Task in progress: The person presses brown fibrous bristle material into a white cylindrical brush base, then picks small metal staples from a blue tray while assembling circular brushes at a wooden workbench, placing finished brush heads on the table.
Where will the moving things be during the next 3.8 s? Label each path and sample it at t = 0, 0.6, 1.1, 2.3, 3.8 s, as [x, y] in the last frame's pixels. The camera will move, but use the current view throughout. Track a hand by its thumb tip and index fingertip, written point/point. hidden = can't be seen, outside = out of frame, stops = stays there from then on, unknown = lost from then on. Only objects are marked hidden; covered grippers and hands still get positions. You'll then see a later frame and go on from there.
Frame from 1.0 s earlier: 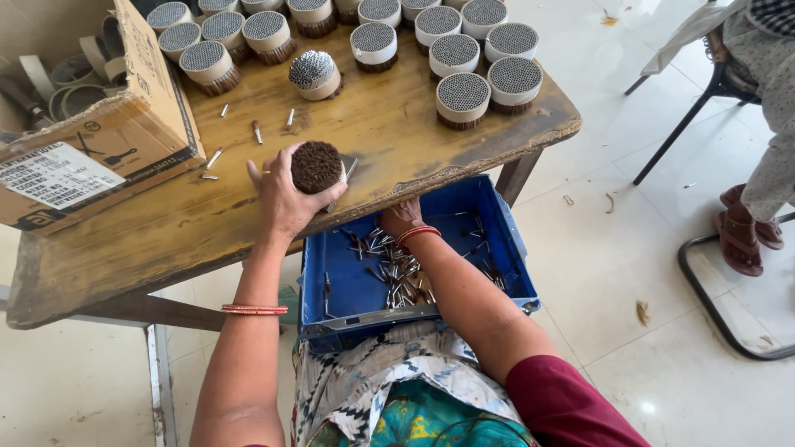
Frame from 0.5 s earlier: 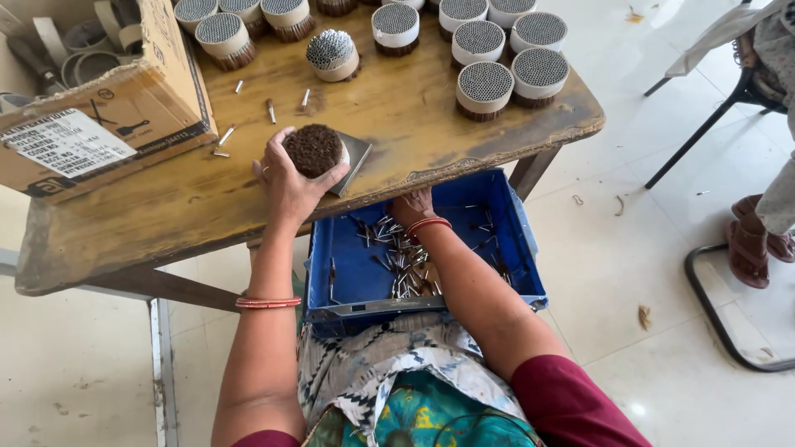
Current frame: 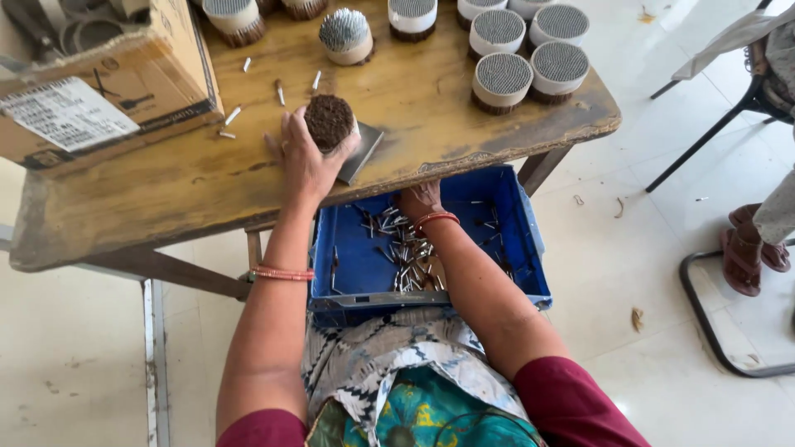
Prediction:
round brown bristle bundle in white ring: [330, 127] [326, 127] [342, 126] [444, 42] [444, 42]
left hand: [355, 141]/[305, 104] [352, 142]/[300, 101] [370, 152]/[321, 98] [490, 192]/[502, 165] [464, 209]/[469, 206]
right hand: [400, 183]/[401, 162] [393, 189]/[393, 168] [392, 186]/[393, 168] [450, 169]/[466, 155] [400, 191]/[403, 171]

